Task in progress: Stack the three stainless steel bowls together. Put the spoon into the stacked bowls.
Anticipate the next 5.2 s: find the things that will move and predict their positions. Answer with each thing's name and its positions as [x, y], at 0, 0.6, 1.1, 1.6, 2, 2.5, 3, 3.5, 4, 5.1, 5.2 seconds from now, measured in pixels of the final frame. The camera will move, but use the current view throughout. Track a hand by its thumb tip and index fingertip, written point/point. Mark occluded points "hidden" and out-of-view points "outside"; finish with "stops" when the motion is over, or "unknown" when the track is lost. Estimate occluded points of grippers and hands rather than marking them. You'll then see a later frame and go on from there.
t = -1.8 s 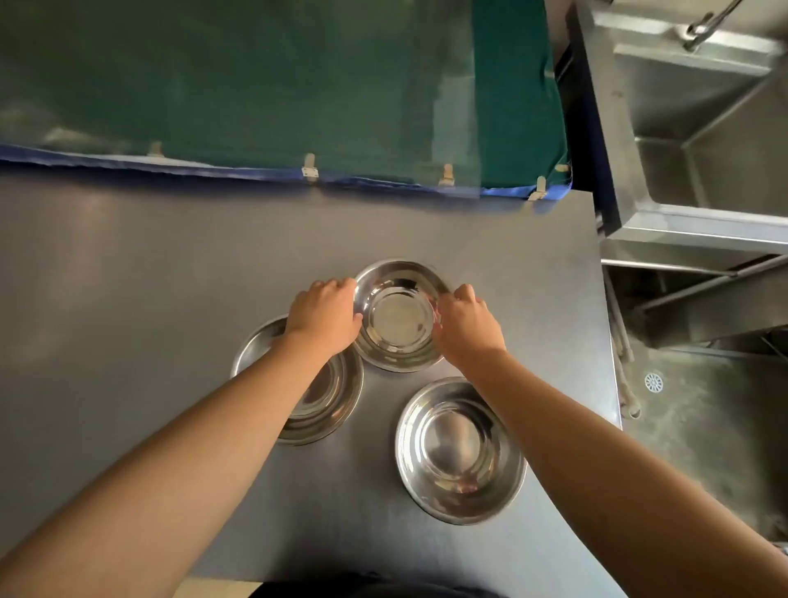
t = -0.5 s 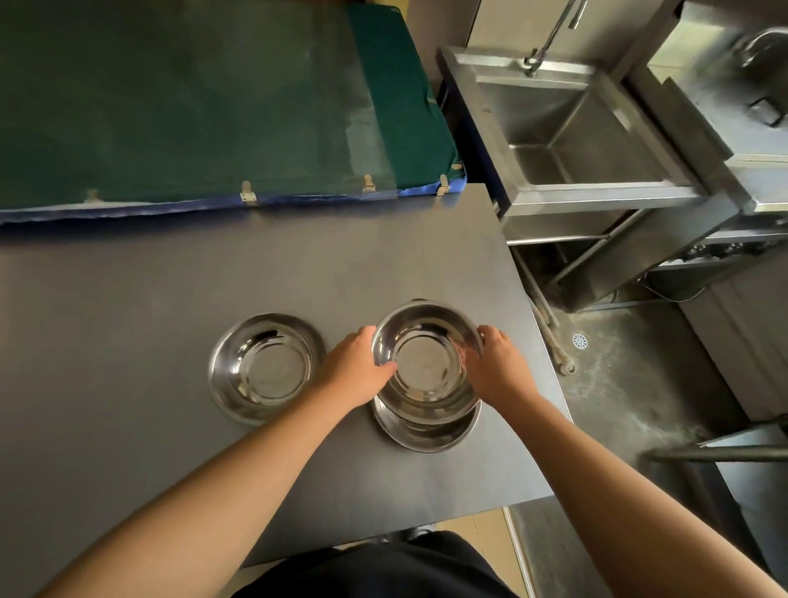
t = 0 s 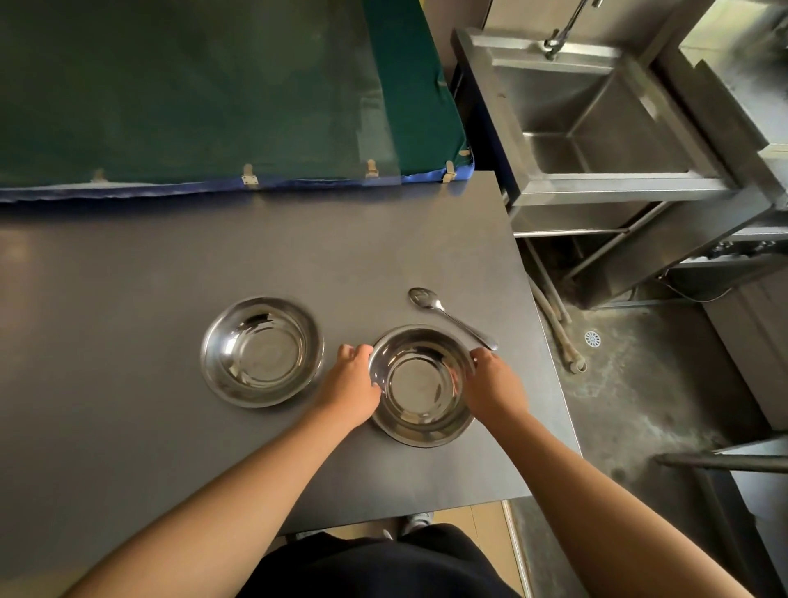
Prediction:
stainless steel bowl: [421, 383] [415, 385] [391, 356] [292, 338] [269, 347] [265, 349] [288, 353] [347, 350] [356, 349] stops
metal spoon: [449, 317] [449, 317] [449, 317] [449, 317] [449, 317] [449, 317] [449, 317] [449, 317] [445, 309] [373, 338] [366, 348]
left hand: [374, 381]/[371, 358] [365, 373]/[367, 353] [330, 344]/[342, 324] [225, 337]/[230, 317] [208, 352]/[209, 332] [205, 355]/[206, 337] [234, 363]/[233, 341] [292, 359]/[292, 337] [305, 366]/[296, 344] stops
right hand: [466, 368]/[472, 367] [464, 365]/[467, 361] [452, 344]/[445, 335] [350, 320]/[349, 309] [324, 324]/[327, 312] [320, 328]/[318, 321] [348, 331]/[343, 321] [400, 329]/[397, 322] [459, 317]/[454, 310] [394, 344]/[394, 341] [384, 348]/[384, 345]

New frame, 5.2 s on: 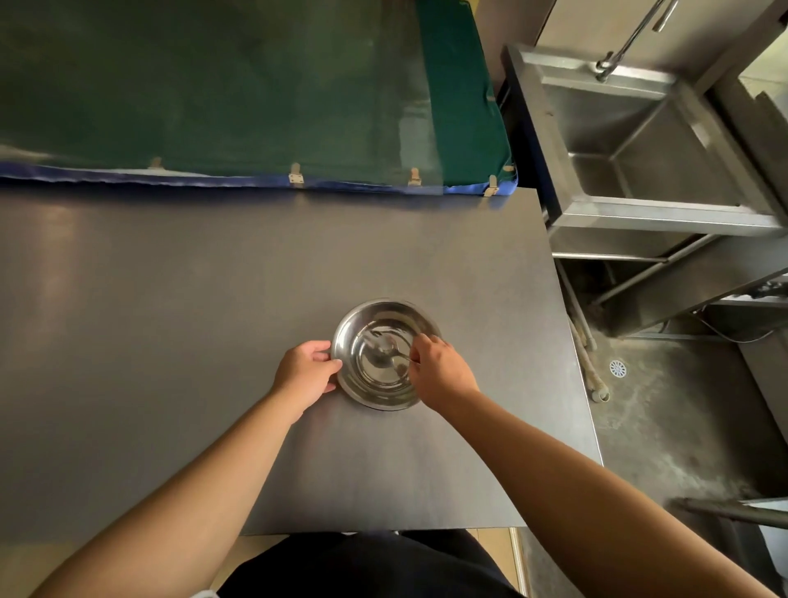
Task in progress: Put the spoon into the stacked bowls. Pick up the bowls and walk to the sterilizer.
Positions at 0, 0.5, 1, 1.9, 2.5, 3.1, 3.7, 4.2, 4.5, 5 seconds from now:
stainless steel bowl: [387, 354] [387, 354] [386, 354] [391, 355] [623, 414] outside outside hidden hidden hidden
left hand: [338, 362]/[331, 344] [338, 361]/[330, 342] [340, 349]/[332, 326] [340, 346]/[341, 323] [565, 361]/[573, 343] outside outside unknown
right hand: [415, 357]/[415, 354] [404, 361]/[405, 361] [430, 339]/[428, 328] [450, 362]/[447, 352] [713, 473]/[716, 455] outside unknown

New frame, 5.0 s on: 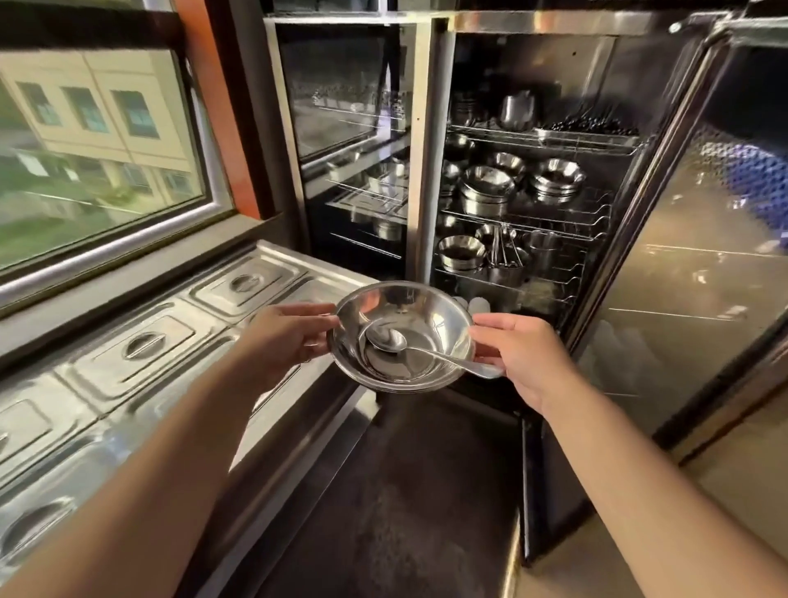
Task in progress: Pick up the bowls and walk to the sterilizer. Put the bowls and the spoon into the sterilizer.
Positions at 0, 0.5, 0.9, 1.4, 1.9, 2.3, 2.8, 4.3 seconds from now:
stainless steel bowl: [401, 337] [466, 246] [502, 213] [544, 199] [560, 200] [561, 206] stops
left hand: [334, 328]/[336, 315] [426, 235]/[429, 231] [472, 200]/[475, 197] [517, 186]/[517, 190] [536, 198]/[539, 204] [543, 198]/[543, 206] [549, 197]/[543, 206] [503, 239]/[503, 219]
right hand: [469, 332]/[469, 320] [512, 256]/[517, 247] [540, 226]/[551, 222] [576, 200]/[578, 205] [584, 193]/[584, 205] [584, 200]/[589, 213] [587, 205]/[601, 216] [555, 219]/[562, 220]

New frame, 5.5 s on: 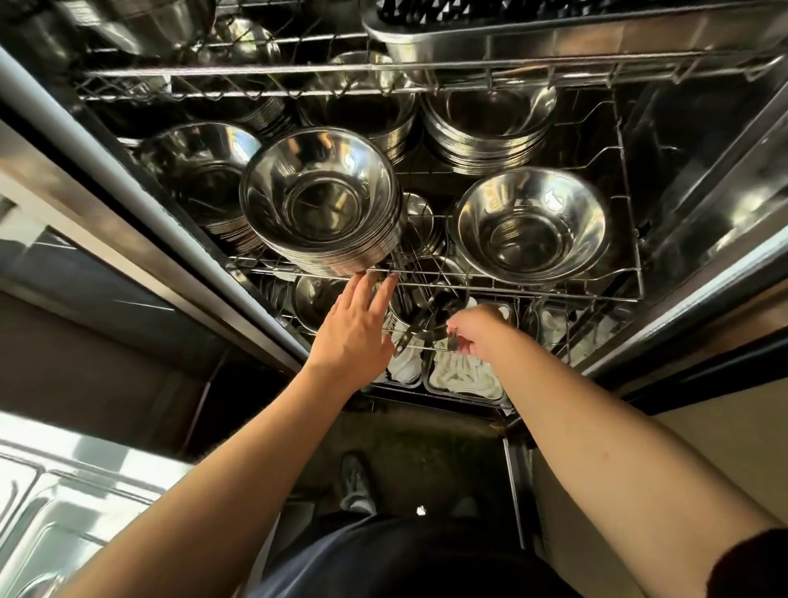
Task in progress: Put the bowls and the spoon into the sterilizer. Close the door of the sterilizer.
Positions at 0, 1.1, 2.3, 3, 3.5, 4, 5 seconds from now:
stainless steel bowl: [529, 227] [529, 227] [476, 230] stops
glass sterilizer door with handle: [720, 444] [720, 444] [720, 444] [720, 444] [720, 444] [720, 444] outside
left hand: [390, 333]/[386, 266] [413, 327]/[388, 265] [454, 279]/[442, 234] [452, 284]/[433, 236] [445, 285]/[433, 239] [392, 401]/[394, 366] unknown
right hand: [453, 331]/[452, 330] [451, 332]/[460, 321] [473, 290]/[524, 224] [462, 289]/[511, 220] [465, 290]/[523, 227] [521, 398]/[541, 398] unknown

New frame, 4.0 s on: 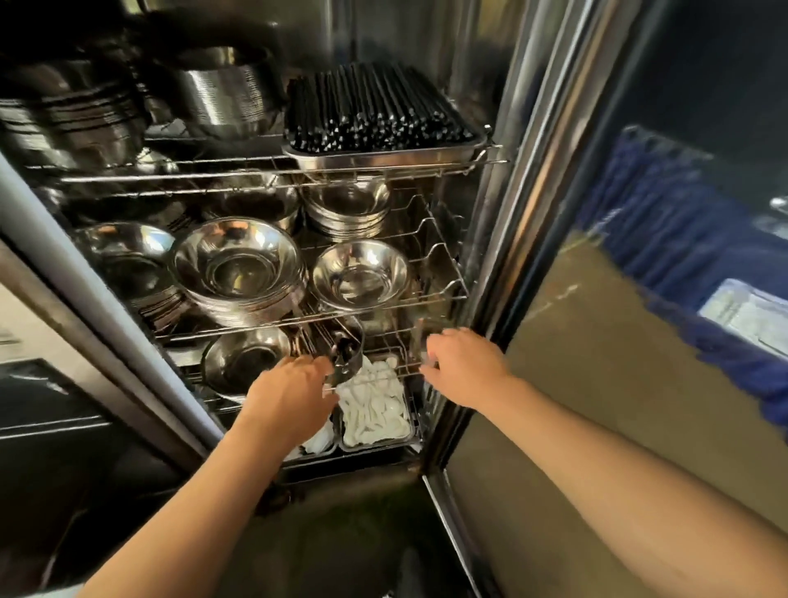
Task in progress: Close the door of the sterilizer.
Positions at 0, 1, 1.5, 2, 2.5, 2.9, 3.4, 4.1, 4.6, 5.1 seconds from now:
glass sterilizer door with handle: [653, 345] [634, 340] [603, 382] [448, 389] [388, 314] [380, 257] [391, 241] [351, 224] [346, 226] [355, 233]
right hand: [420, 358]/[432, 357] outside outside outside outside outside outside [5, 341]/[9, 327] outside [15, 327]/[33, 291]

